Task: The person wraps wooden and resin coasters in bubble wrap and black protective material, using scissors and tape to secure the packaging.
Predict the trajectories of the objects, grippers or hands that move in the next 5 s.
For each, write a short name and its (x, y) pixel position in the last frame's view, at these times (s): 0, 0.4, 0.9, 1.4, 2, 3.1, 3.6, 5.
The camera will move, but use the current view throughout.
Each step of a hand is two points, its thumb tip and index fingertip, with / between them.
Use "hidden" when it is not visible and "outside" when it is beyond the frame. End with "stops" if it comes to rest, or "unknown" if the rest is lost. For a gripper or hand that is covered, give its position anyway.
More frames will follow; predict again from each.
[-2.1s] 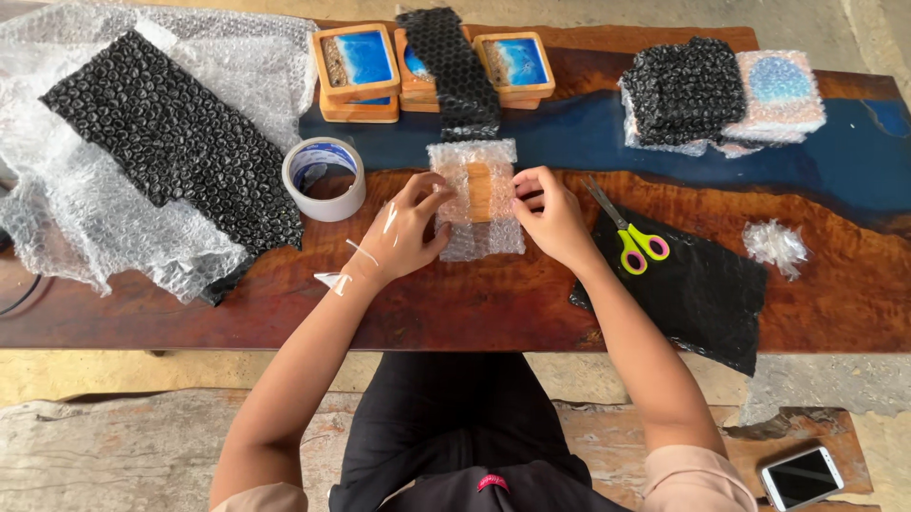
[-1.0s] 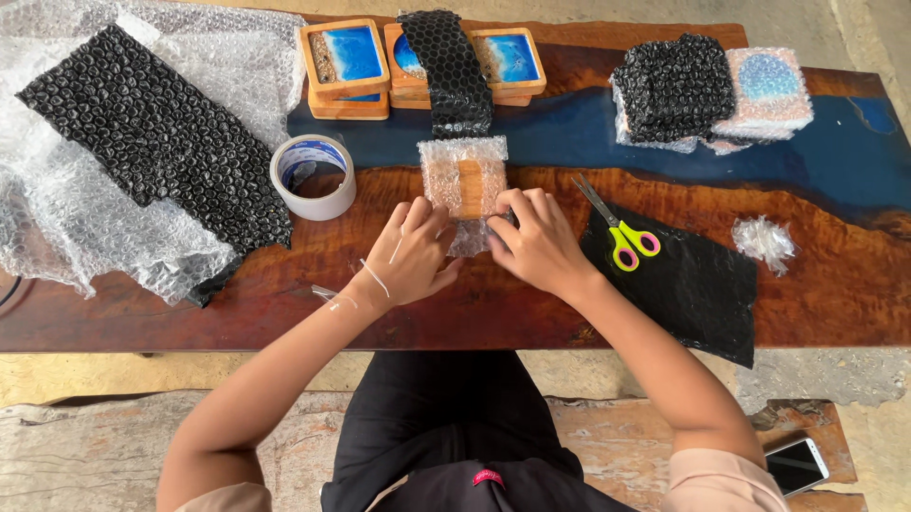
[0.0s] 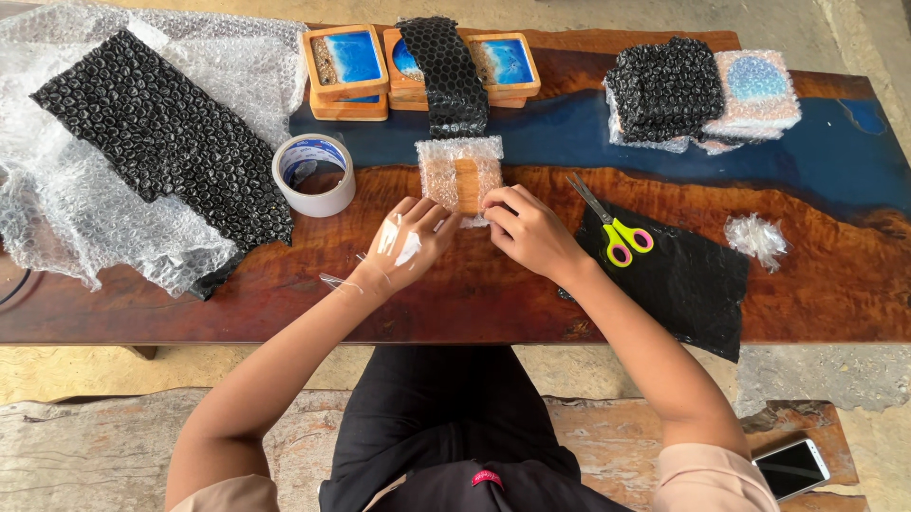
narrow black bubble wrap strip: (448, 78) (448, 78) (448, 78) (448, 78) (448, 78) (469, 167) (477, 172) (470, 219)
left hand: (449, 225)/(445, 227) (453, 206)/(446, 202) (455, 201)/(445, 199) (446, 192)/(454, 194) (478, 244)/(478, 211) (478, 248)/(478, 215) (445, 222)/(449, 212) (450, 219)/(451, 213)
right hand: (495, 217)/(487, 218) (492, 215)/(487, 219) (491, 205)/(483, 205) (488, 190)/(479, 177) (489, 190)/(491, 151) (473, 193)/(482, 188) (478, 200)/(493, 202) (501, 217)/(482, 230)

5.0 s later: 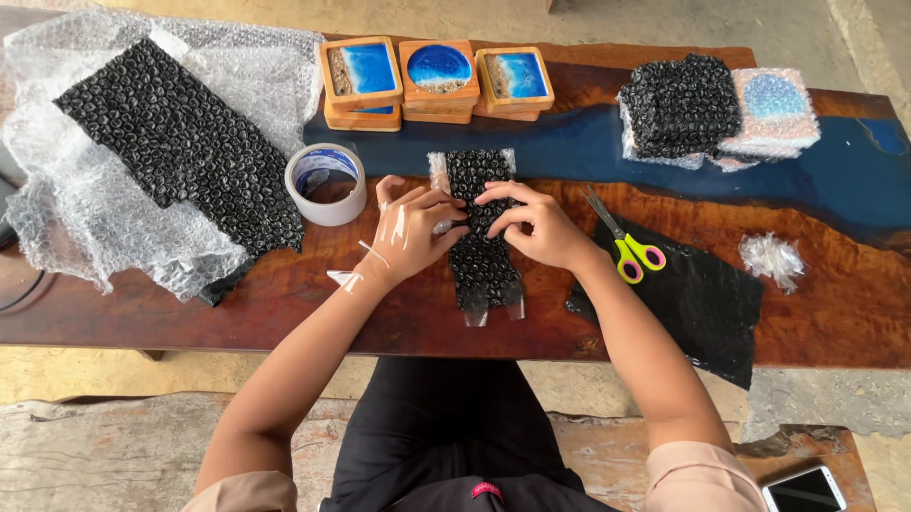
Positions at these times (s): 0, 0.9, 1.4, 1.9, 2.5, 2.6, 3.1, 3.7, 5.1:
narrow black bubble wrap strip: (481, 228) (479, 216) (472, 213) (443, 212) (463, 195) (461, 194) (457, 183) (464, 183) (476, 181)
left hand: (461, 227)/(462, 221) (462, 230)/(457, 216) (457, 233)/(462, 203) (441, 223)/(437, 195) (436, 203)/(415, 202) (441, 201)/(418, 202) (434, 202)/(414, 198) (445, 201)/(425, 183) (455, 194)/(435, 178)
right hand: (512, 227)/(492, 239) (509, 194)/(526, 181) (477, 225)/(494, 172) (440, 222)/(444, 161) (523, 166)/(520, 153) (495, 179)/(506, 166) (493, 186)/(503, 183) (499, 174)/(536, 180) (523, 157)/(493, 161)

